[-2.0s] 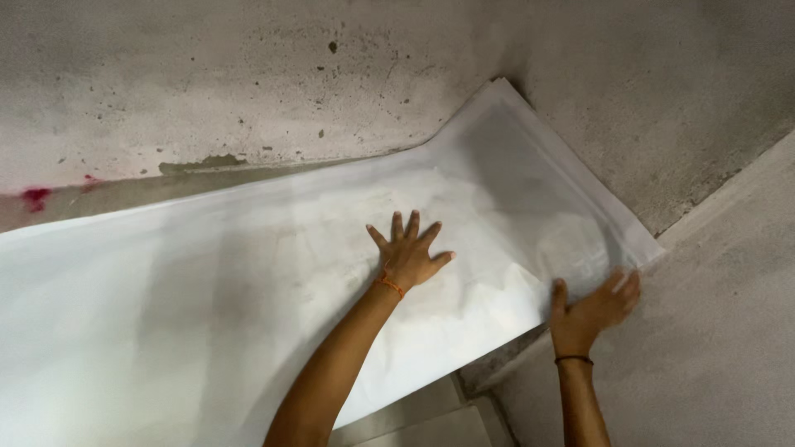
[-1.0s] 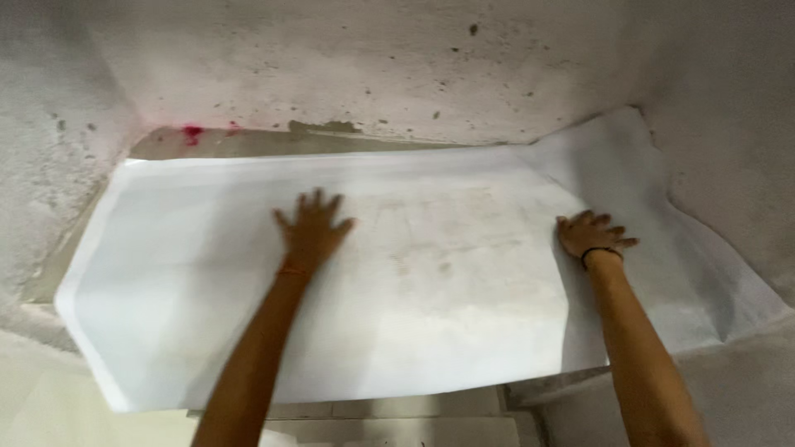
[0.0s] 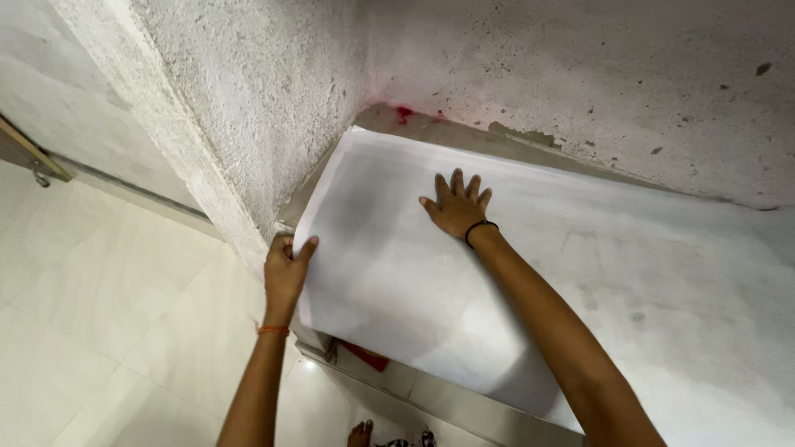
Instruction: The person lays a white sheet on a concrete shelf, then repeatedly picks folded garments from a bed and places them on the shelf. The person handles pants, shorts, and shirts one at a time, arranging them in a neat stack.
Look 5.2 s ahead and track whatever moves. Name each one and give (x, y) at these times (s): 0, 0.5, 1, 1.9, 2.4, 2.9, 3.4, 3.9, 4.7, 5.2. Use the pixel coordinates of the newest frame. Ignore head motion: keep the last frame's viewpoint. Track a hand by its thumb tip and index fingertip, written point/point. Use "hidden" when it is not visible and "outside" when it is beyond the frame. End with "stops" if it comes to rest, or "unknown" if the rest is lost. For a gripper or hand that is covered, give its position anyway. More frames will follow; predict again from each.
white sheet: (584, 292) (585, 288) (586, 278) (573, 274) (583, 272) (583, 275) (569, 258) (557, 263) (559, 270) (564, 270)
left hand: (315, 239)/(304, 246) (338, 189)/(336, 160) (349, 156)/(316, 106) (358, 192)/(334, 164) (331, 206)/(324, 185) (398, 216)/(389, 186) (400, 118)/(382, 95) (384, 112)/(383, 107) (452, 156)/(436, 133) (453, 151)/(436, 134)
right hand: (422, 199)/(440, 175) (385, 180)/(357, 130) (390, 82)/(388, 73) (375, 231)/(381, 199) (372, 227)/(381, 194) (387, 220)/(383, 185) (388, 199)/(388, 176) (387, 202)/(389, 176) (516, 186)/(536, 166) (585, 170)/(600, 167)

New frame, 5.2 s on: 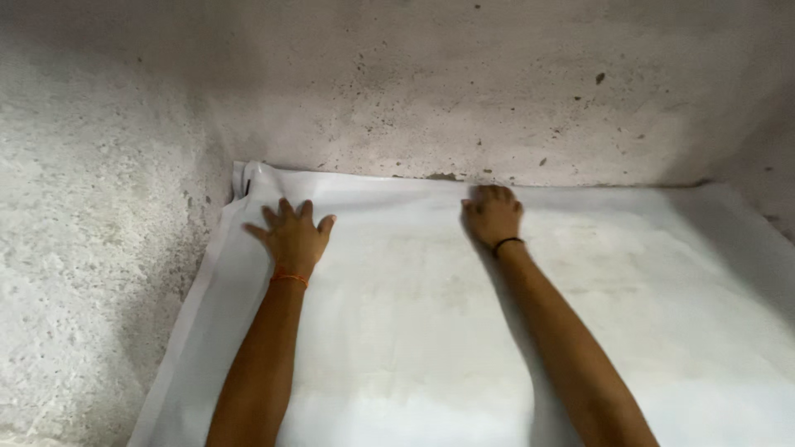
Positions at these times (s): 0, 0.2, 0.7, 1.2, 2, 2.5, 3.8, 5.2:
white sheet: (484, 304) (486, 299) (475, 291) (472, 293) (479, 291) (478, 293) stops
left hand: (332, 219)/(307, 206) (348, 218)/(344, 198) (353, 216)/(353, 204) (354, 213)/(353, 202) (463, 252)/(451, 225) (481, 247)/(455, 219) (480, 245)/(453, 217) (458, 227)/(455, 194)
right hand: (465, 201)/(476, 193) (467, 199)/(486, 188) (505, 188)/(506, 175) (508, 189)/(504, 177) (500, 191)/(499, 177) (495, 192)/(493, 179) (472, 192)/(486, 178) (484, 254)/(489, 219)

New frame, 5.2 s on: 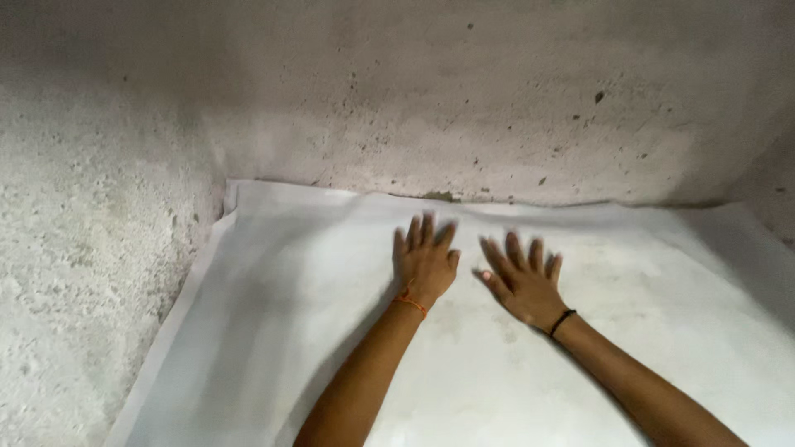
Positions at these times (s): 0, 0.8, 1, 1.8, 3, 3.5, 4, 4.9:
white sheet: (470, 320) (455, 315) (460, 317) (494, 338) (531, 360) (523, 365) (481, 363) (481, 363)
left hand: (456, 249)/(453, 215) (451, 251)/(440, 226) (412, 233)/(387, 213) (582, 304)/(552, 274) (492, 335)/(467, 303) (386, 326)/(350, 297) (459, 367)/(430, 319) outside
right hand: (482, 278)/(488, 241) (468, 246)/(475, 221) (473, 247)/(481, 220) (756, 349)/(769, 316) outside (732, 429)/(768, 392) (513, 414)/(529, 368) outside

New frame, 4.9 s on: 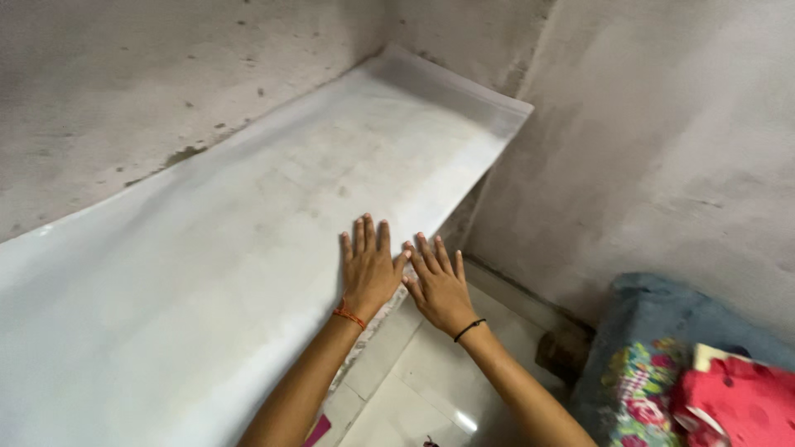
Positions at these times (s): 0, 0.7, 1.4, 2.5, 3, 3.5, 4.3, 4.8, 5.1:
left hand: (408, 251)/(381, 220) (585, 408)/(598, 371) outside outside outside outside outside outside outside
right hand: (405, 278)/(409, 243) (577, 410)/(604, 378) outside outside outside outside outside outside outside

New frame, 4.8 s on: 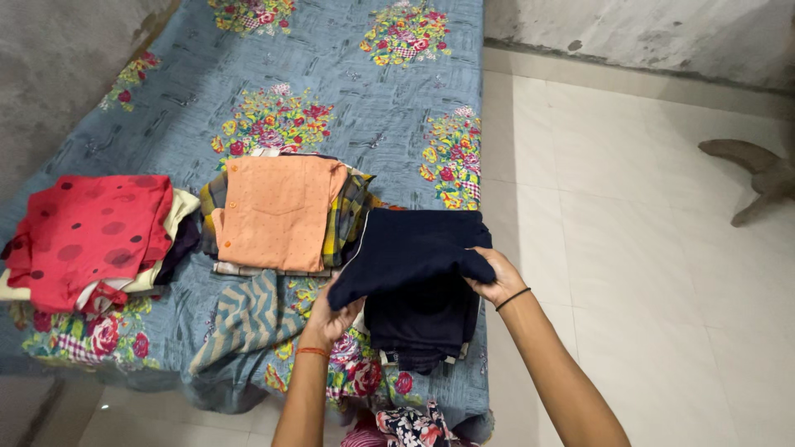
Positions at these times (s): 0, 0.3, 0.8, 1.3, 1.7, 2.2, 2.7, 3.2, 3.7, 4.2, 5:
folded navy pants with white piping: (416, 258) (423, 273) (442, 291) (422, 268) (365, 255) (247, 335) outside outside outside hidden hidden
left hand: (338, 270)/(358, 279) (339, 263)/(368, 270) (398, 275)/(393, 266) (374, 255)/(369, 235) (300, 264)/(293, 244) (172, 395)/(146, 380) outside outside outside unknown
right hand: (468, 248)/(467, 251) (471, 290)/(464, 285) (486, 295)/(478, 291) (472, 280)/(469, 264) (421, 255)/(416, 237) (308, 303)/(295, 291) (199, 398)/(181, 391) outside outside unknown

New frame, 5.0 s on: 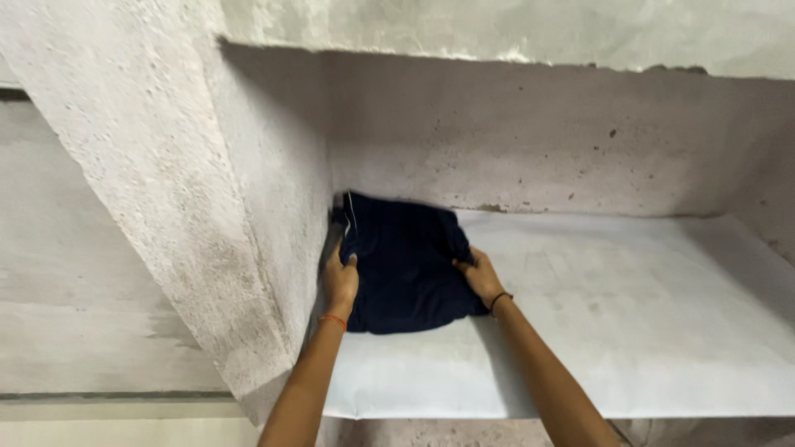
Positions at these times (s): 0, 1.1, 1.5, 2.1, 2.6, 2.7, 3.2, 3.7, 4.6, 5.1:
folded navy pants with white piping: (402, 264) (403, 270) (389, 276) (389, 276) (389, 276) (389, 276) (389, 276) (389, 276) hidden hidden
left hand: (355, 254)/(343, 238) (347, 295)/(351, 275) (392, 277)/(368, 244) (390, 295)/(366, 273) (381, 299)/(362, 281) (382, 299)/(364, 278) (487, 345)/(490, 316) outside outside unknown
right hand: (453, 262)/(448, 250) (462, 288)/(467, 257) (418, 289)/(433, 259) (408, 302)/(437, 278) (415, 303)/(449, 285) (419, 309)/(451, 290) (489, 355)/(514, 330) outside outside unknown

